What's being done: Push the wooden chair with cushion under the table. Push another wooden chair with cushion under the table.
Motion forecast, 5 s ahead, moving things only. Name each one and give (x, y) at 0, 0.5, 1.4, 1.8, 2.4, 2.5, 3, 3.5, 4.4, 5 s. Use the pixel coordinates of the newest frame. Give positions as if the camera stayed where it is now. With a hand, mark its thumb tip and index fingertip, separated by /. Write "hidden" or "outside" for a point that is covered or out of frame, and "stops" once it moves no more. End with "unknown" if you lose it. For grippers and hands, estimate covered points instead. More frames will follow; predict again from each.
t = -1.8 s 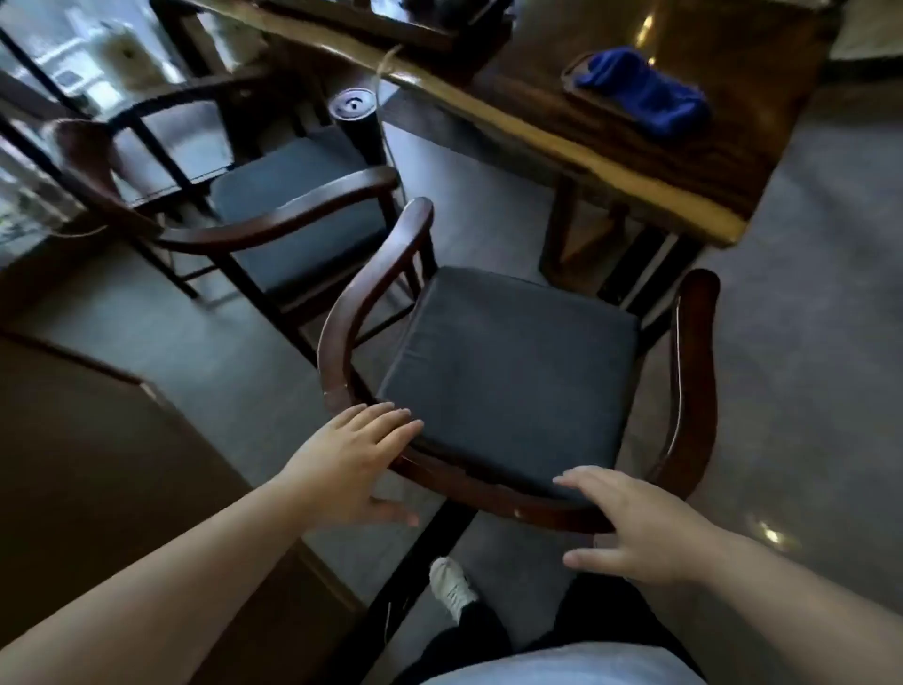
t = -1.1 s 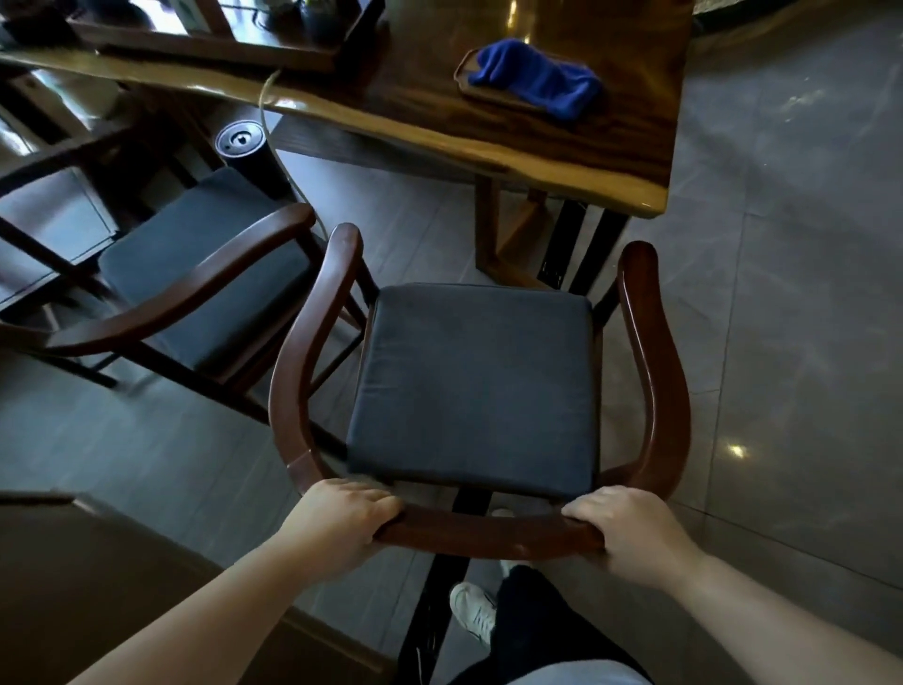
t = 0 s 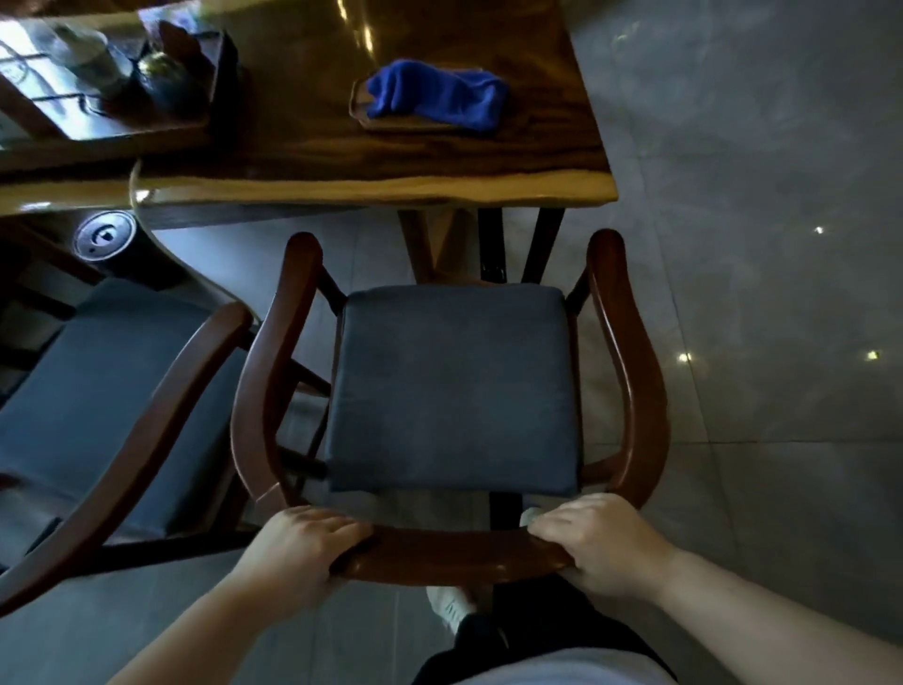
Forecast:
wooden armchair with dark cushion: (454, 388) (462, 369) (446, 333) stops
wooden armchair with dark cushion: (113, 403) (113, 403) (113, 403) (113, 403) (113, 403) (126, 394) (142, 395) (173, 367) (171, 368) (192, 354)
left hand: (352, 579)/(375, 540) (396, 535)/(408, 506) (271, 556)/(236, 484) outside outside outside outside (30, 521)/(36, 516) outside outside
right hand: (550, 560)/(533, 541) (584, 510)/(563, 491) (358, 506)/(318, 425) (140, 571)/(84, 502) (90, 550)/(20, 519) (103, 542)/(38, 515) (127, 517)/(101, 509) (210, 412)/(196, 413) outside (31, 504)/(35, 483)

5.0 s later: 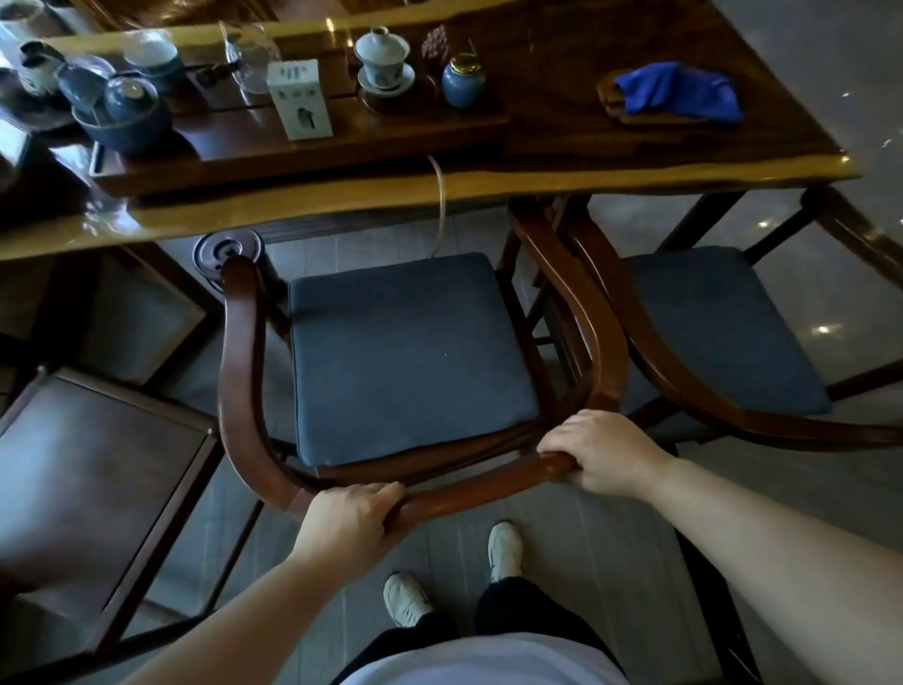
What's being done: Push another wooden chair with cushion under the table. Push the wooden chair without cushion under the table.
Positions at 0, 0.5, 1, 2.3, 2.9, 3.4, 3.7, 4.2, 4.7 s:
wooden armchair with dark cushion: (409, 356) (409, 365) (387, 362) stops
wooden chair without cushion: (92, 487) (92, 487) (92, 487) (92, 487) (92, 487) (79, 484) (113, 473) (148, 460) (157, 447)
left hand: (410, 522)/(396, 510) (412, 528)/(391, 528) (404, 571)/(383, 486) outside outside outside outside outside outside
right hand: (553, 476)/(542, 457) (565, 497)/(544, 479) (520, 552)/(487, 466) outside outside outside outside outside outside

